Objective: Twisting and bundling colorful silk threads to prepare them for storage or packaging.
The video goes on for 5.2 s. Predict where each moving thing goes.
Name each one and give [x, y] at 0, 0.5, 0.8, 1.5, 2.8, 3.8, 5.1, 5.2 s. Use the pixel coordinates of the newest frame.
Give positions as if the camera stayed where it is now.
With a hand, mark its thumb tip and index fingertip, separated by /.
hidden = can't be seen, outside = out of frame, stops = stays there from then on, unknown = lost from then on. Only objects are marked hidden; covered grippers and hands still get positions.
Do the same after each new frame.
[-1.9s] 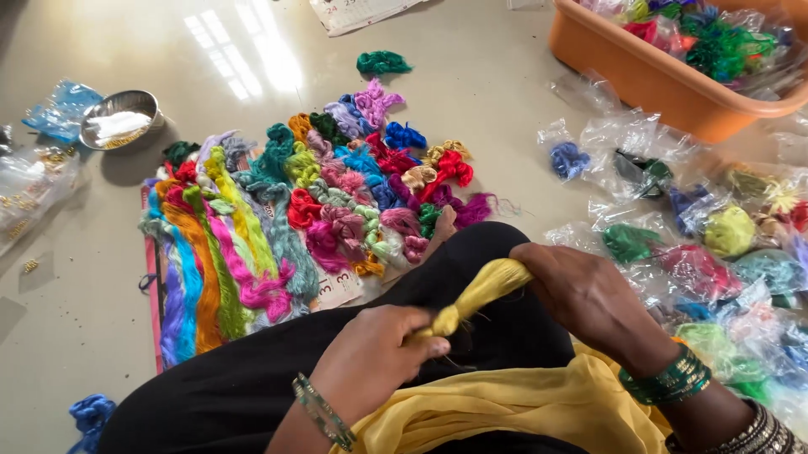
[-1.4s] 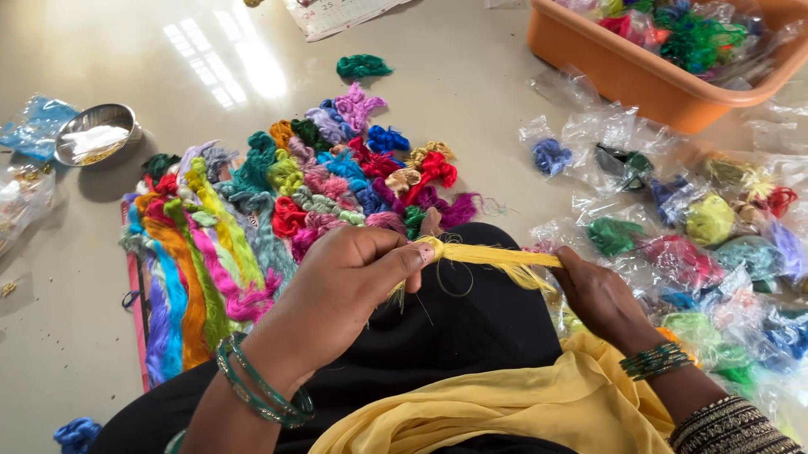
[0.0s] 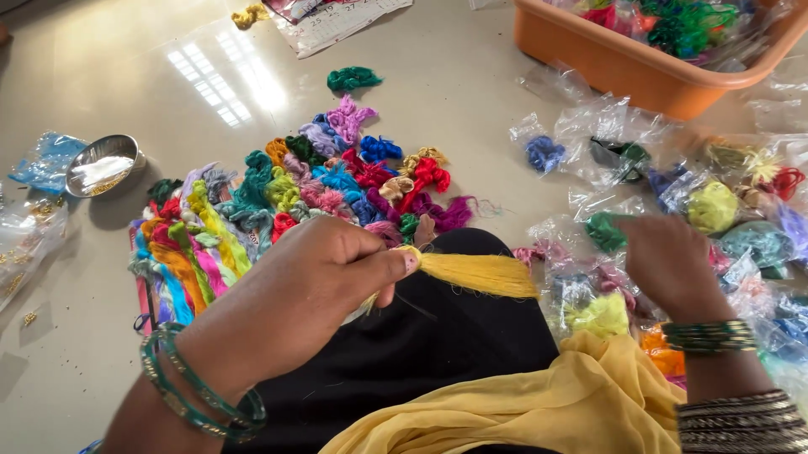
yellow silk thread bundle: [477, 272] [440, 279] [463, 279] [422, 281] [444, 288] [449, 291] [448, 293] [439, 294]
left hand: [417, 255]/[371, 313] [394, 263]/[348, 314] [390, 266]/[353, 317] [389, 281]/[356, 325] [377, 299]/[352, 347] [348, 319]/[348, 360] [330, 327]/[334, 360] [332, 331]/[324, 362]
right hand: [637, 249]/[624, 244] [445, 265]/[455, 296] [521, 269]/[525, 288] [394, 311]/[398, 227] [499, 291]/[484, 276] [509, 248]/[491, 245] [513, 252]/[488, 237] [460, 297]/[442, 259]

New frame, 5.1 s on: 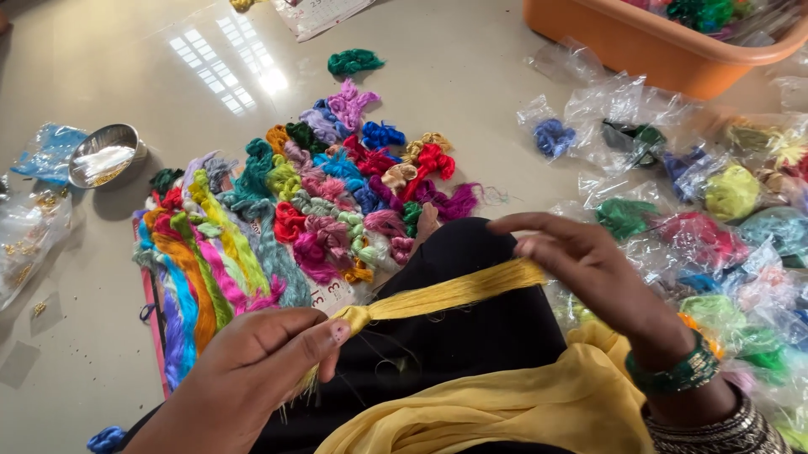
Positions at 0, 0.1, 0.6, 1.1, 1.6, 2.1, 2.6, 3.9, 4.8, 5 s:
yellow silk thread bundle: [454, 293] [444, 295] [447, 296] [442, 286] [488, 277] [460, 285] [446, 297] [442, 290] [467, 286] [441, 296]
left hand: [330, 330]/[336, 363] [332, 333]/[325, 364] [327, 329]/[330, 367] [319, 324]/[315, 368] [319, 332]/[319, 372] [335, 340]/[333, 384] [326, 344]/[323, 386] [337, 339]/[333, 380] [343, 352]/[345, 387] [333, 358]/[331, 395]
right hand: [524, 248]/[498, 232] [466, 299]/[447, 257] [538, 259]/[523, 253] [574, 252]/[573, 243] [390, 327]/[366, 279] [574, 241]/[548, 247] [616, 192]/[615, 189] [489, 270]/[451, 220] [567, 225]/[554, 215] [602, 204]/[593, 198]

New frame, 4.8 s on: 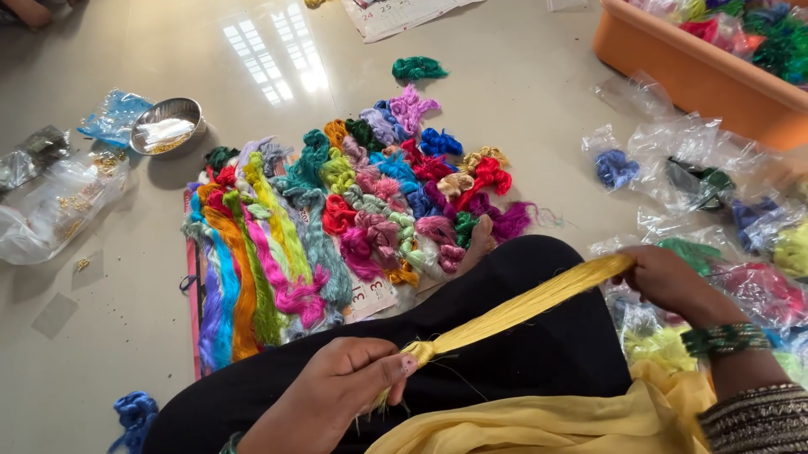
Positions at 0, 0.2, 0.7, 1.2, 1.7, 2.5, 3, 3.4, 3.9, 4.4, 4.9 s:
yellow silk thread bundle: [518, 309] [505, 316] [501, 324] [511, 303] [496, 296] [498, 311] [494, 308] [518, 312] [513, 324] [503, 324] [499, 327]
left hand: [406, 360]/[403, 394] [393, 365]/[386, 402] [393, 365]/[382, 406] [389, 344]/[391, 373] [375, 335]/[380, 369] [376, 348]/[381, 385] [363, 353]/[368, 392] [373, 358]/[370, 398] [393, 369]/[389, 407] [378, 364]/[379, 395] [395, 364]/[390, 403]
right hand: [615, 261]/[600, 248] [661, 244]/[649, 237] [556, 321]/[535, 299] [626, 271]/[610, 276] [586, 309]/[587, 279] [611, 275]/[623, 275] [595, 255]/[585, 230] [415, 374]/[418, 347] [607, 278]/[591, 271] [576, 293]/[555, 253] [554, 307]/[521, 281]

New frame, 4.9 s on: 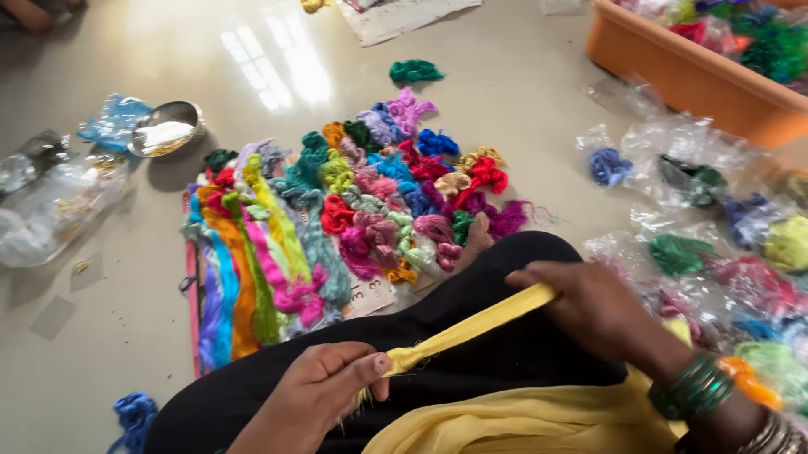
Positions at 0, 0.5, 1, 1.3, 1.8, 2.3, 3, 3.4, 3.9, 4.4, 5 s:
yellow silk thread bundle: [486, 320] [499, 315] [446, 341] [493, 332] [341, 360] [349, 344] [372, 282] [317, 356] [309, 344] [307, 329] [343, 303]
left hand: [383, 357]/[379, 396] [384, 356]/[384, 394] [372, 358]/[370, 395] [362, 373]/[376, 389] [321, 370]/[324, 364] [315, 360]/[321, 361] [345, 276]/[347, 232] [307, 259]/[326, 259] [314, 267]/[340, 272] [325, 263]/[343, 265] [360, 243]/[369, 238]
right hand: [539, 300]/[507, 275] [609, 277]/[603, 297] [477, 353]/[444, 286] [365, 407]/[346, 373] [332, 397]/[322, 358] [347, 369]/[348, 355] [316, 250]/[306, 245] [305, 230]/[294, 213] [300, 271]/[289, 259] [330, 270]/[323, 261] [261, 220]/[260, 215]

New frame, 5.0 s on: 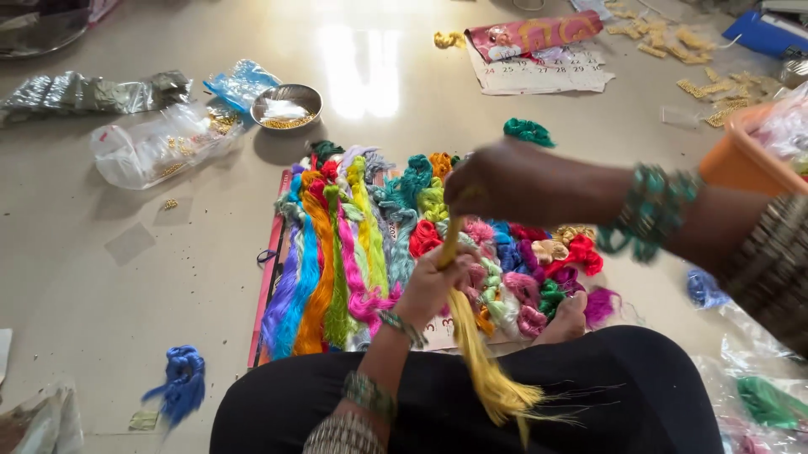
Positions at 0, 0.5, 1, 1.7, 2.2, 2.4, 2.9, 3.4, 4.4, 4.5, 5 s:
yellow silk thread bundle: [462, 315] [459, 269] [444, 250] [453, 258] [452, 257] [447, 247] [460, 252] [427, 296] [450, 263] [449, 266] [474, 264]
left hand: [470, 262]/[479, 260] [425, 310]/[417, 250] [456, 254]/[470, 251] [431, 272]/[440, 292] [468, 282]/[432, 230] [480, 245]/[454, 204] [429, 268]/[439, 290] [419, 264]/[443, 271] [457, 273]/[469, 264] [457, 274]/[470, 263] [448, 278]/[463, 291]
right hand: [453, 221]/[442, 214] [459, 202]/[474, 204] [445, 245]/[439, 236] [500, 232]/[486, 223] [454, 223]/[447, 202] [436, 244]/[416, 227] [531, 229]/[515, 220] [465, 302]/[440, 279] [487, 247]/[473, 230] [484, 257]/[469, 239] [581, 227]/[569, 212]

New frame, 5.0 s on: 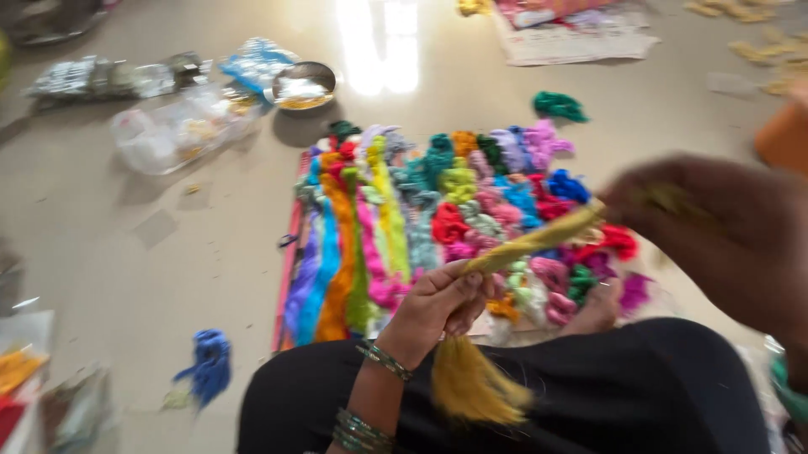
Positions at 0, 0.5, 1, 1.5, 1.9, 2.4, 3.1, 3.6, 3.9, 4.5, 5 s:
yellow silk thread bundle: [495, 259] [477, 236] [487, 254] [444, 327] [460, 310] [431, 264] [437, 312] [470, 296] [457, 304] [455, 309] [460, 311]
left hand: [467, 271]/[482, 285] [513, 237]/[491, 184] [463, 275]/[473, 298] [426, 253]/[450, 260] [456, 266]/[481, 288] [420, 254]/[438, 255] [419, 252]/[441, 255] [470, 267]/[485, 291] [450, 260]/[469, 278] [447, 261]/[466, 280] [461, 271]/[479, 268]
right hand: [616, 221]/[601, 204] [478, 208]/[466, 184] [547, 212]/[533, 202] [490, 377]/[462, 344] [481, 254]/[472, 244] [534, 252]/[521, 238] [492, 345]/[470, 327] [482, 251]/[469, 235] [494, 256]/[487, 237] [481, 276]/[476, 255] [472, 280]/[487, 267]

